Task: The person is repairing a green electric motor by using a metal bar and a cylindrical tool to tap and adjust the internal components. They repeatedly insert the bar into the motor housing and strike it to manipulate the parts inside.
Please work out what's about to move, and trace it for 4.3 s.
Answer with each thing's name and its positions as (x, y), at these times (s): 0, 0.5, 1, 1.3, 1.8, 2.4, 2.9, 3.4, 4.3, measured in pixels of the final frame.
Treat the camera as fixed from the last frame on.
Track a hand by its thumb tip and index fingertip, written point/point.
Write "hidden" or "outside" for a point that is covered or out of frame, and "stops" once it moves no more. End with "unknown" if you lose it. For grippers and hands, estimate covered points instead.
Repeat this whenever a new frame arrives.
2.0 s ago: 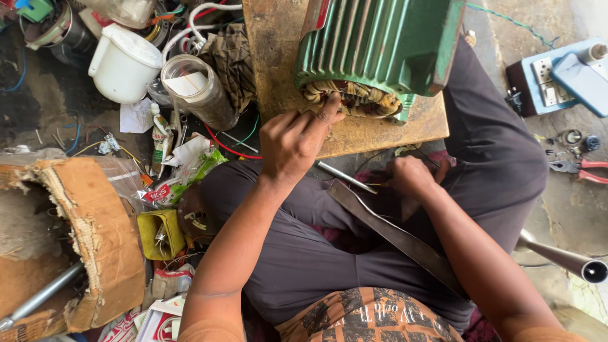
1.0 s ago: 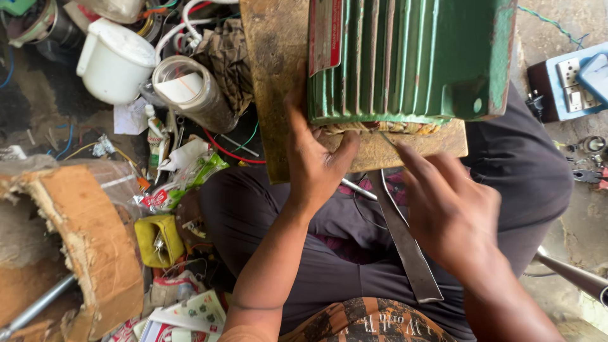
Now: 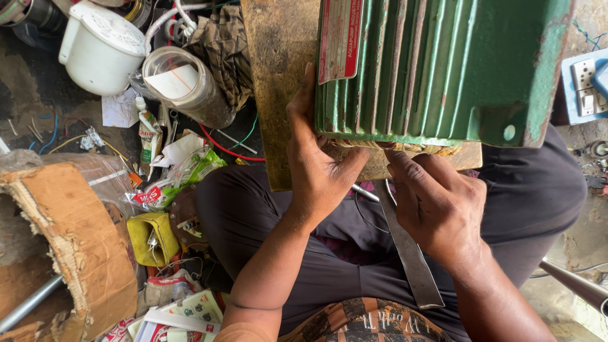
green electric motor: (423, 71) (427, 75) (422, 75) (422, 75) (422, 75) (423, 76) (420, 77) (420, 83) (420, 121)
yellow-handled screwdriver: hidden hidden hidden hidden (416, 171) hidden hidden (401, 158) hidden
left hand: (377, 136)/(309, 79) (373, 135)/(310, 80) (371, 136)/(307, 79) (373, 136)/(309, 80) (364, 139)/(309, 83) (368, 140)/(311, 83) (364, 141)/(309, 83) (368, 139)/(308, 86) (367, 140)/(312, 93)
right hand: (396, 173)/(389, 146) (392, 186)/(385, 144) (399, 176)/(390, 148) (392, 178)/(386, 146) (393, 189)/(385, 149) (396, 178)/(383, 144) (402, 185)/(379, 145) (400, 187)/(374, 143) (389, 184)/(381, 144)

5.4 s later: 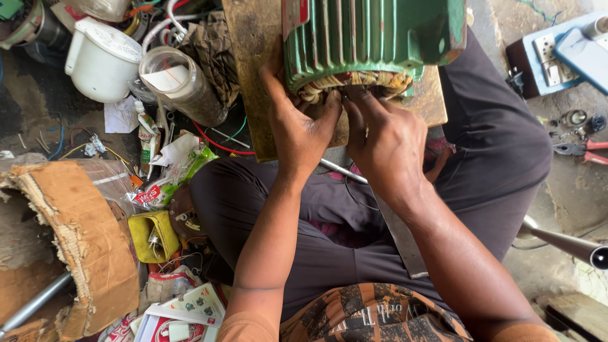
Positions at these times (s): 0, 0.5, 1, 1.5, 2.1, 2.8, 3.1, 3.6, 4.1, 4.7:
green electric motor: (366, 46) (359, 88) (374, 120) (348, 104) (391, 92) stops
flat metal bar: (404, 242) (404, 242) (404, 242) (404, 242) (404, 242) (400, 274) (385, 299) (386, 288) (386, 279) (383, 268)
yellow-handled screwdriver: hidden hidden (407, 184) (390, 165) (375, 148) stops
left hand: (337, 91)/(278, 45) (340, 82)/(267, 58) (331, 69)/(276, 58) (339, 90)/(270, 63) (251, 124)/(252, 63) (254, 140)/(257, 88) (285, 142)/(296, 119) (288, 127)/(300, 107) (276, 127)/(288, 99) (281, 139)/(300, 106)
right hand: (352, 104)/(348, 86) (354, 109)/(353, 88) (405, 198)/(407, 187) (377, 153)/(372, 140) (356, 180)/(361, 150) (353, 231)/(339, 201) (333, 254)/(316, 228) (359, 270)/(349, 235) (359, 260)/(356, 224) (354, 248)/(354, 213)

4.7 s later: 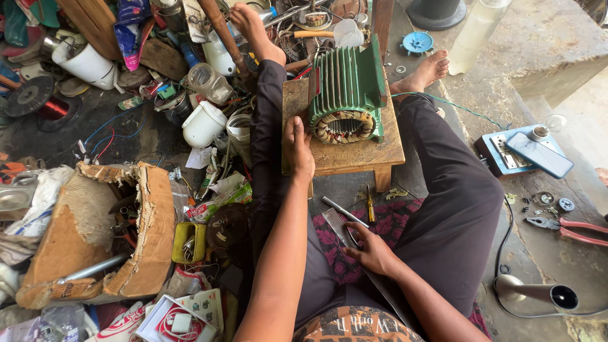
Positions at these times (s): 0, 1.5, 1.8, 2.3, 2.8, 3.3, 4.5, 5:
green electric motor: (346, 93) (346, 93) (346, 93) (346, 93) (346, 93) (346, 93) (346, 93) (333, 89)
flat metal bar: (366, 266) (313, 219) (309, 224) (356, 209) (350, 215) (375, 219) (465, 287) hidden
cylindrical steel rod: (345, 212) (345, 212) (338, 203) (338, 197) (373, 213) (397, 211) hidden hidden
left hand: (296, 120)/(308, 116) (329, 241)/(346, 243) (310, 232)/(328, 242) (343, 236)/(350, 227) (339, 238)/(344, 230) (356, 254)/(364, 237) (291, 98)/(295, 89) (292, 64)/(317, 67)
right hand: (343, 252)/(345, 224) (312, 225)/(313, 197) (343, 213)/(350, 208) (346, 215)/(349, 203) (360, 212)/(357, 225) (367, 222)/(379, 221) (454, 224)/(447, 217) (343, 96)/(339, 70)

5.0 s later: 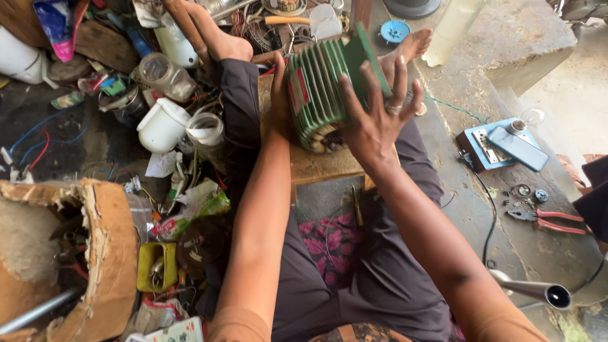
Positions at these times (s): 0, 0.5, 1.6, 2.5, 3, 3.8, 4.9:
green electric motor: (331, 93) (305, 93) (324, 79) (323, 83) (324, 80) (335, 90) hidden
twisted green wire: (451, 106) (451, 106) (451, 106) (423, 88) (439, 87) stops
left hand: (275, 58)/(305, 62) (242, 53)/(259, 63) (269, 82)/(279, 54) (234, 68)/(232, 97) (271, 48)/(291, 34) (303, 22)/(305, 45) unknown
right hand: (343, 101)/(340, 73) (321, 103)/(318, 74) (341, 86)/(359, 49) (353, 98)/(364, 51) (350, 106)/(370, 51) (360, 117)/(380, 71) (367, 144)/(379, 119)

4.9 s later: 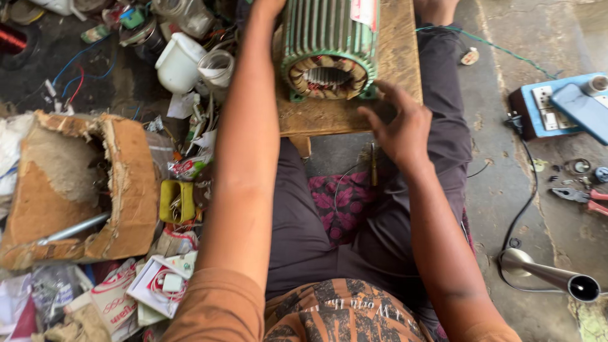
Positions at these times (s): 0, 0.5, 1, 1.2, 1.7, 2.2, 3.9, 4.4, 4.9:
green electric motor: hidden hidden (339, 34) (347, 13) (329, 36) (314, 56) (332, 26) (260, 67) (358, 40)
wooden stick: hidden hidden hidden hidden hidden hidden hidden (131, 55) (402, 114)
right hand: (362, 111)/(379, 82) (370, 105)/(379, 77) (352, 100)/(378, 85) (364, 105)/(387, 94) (381, 103)/(389, 88) (376, 102)/(374, 101) (358, 97)/(362, 90) (231, 225)/(260, 147) (399, 99)/(423, 71)

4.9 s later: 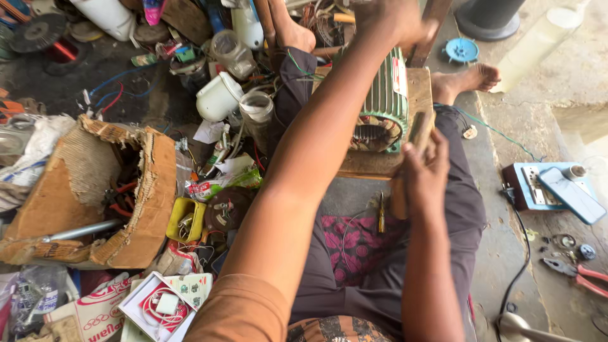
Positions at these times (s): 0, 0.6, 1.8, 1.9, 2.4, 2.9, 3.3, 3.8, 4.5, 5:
green electric motor: (380, 100) (377, 101) (353, 94) (356, 93) (364, 91) (374, 87) (363, 91) (361, 94) (371, 97) (356, 99)
wooden stick: (412, 157) (401, 159) (366, 162) (366, 162) (366, 162) (366, 162) (366, 162) (396, 152) (355, 178) (347, 172)
left hand: (438, 25)/(410, 7) (402, 61)/(387, 46) (378, 34)/(376, 27) (381, 34)/(367, 32) (353, 27)/(360, 25) (331, 41)/(348, 46) (319, 55)/(337, 57) (370, 42)/(357, 29) (375, 49)/(362, 39) (342, 54)/(329, 49)
right hand: (409, 146)/(428, 129) (387, 144)/(415, 134) (406, 117)/(401, 101) (405, 115)/(398, 102) (411, 104)/(404, 92) (424, 104)/(413, 88) (408, 93)/(411, 76) (388, 150)/(408, 128) (349, 196)/(354, 178) (399, 141)/(437, 125)

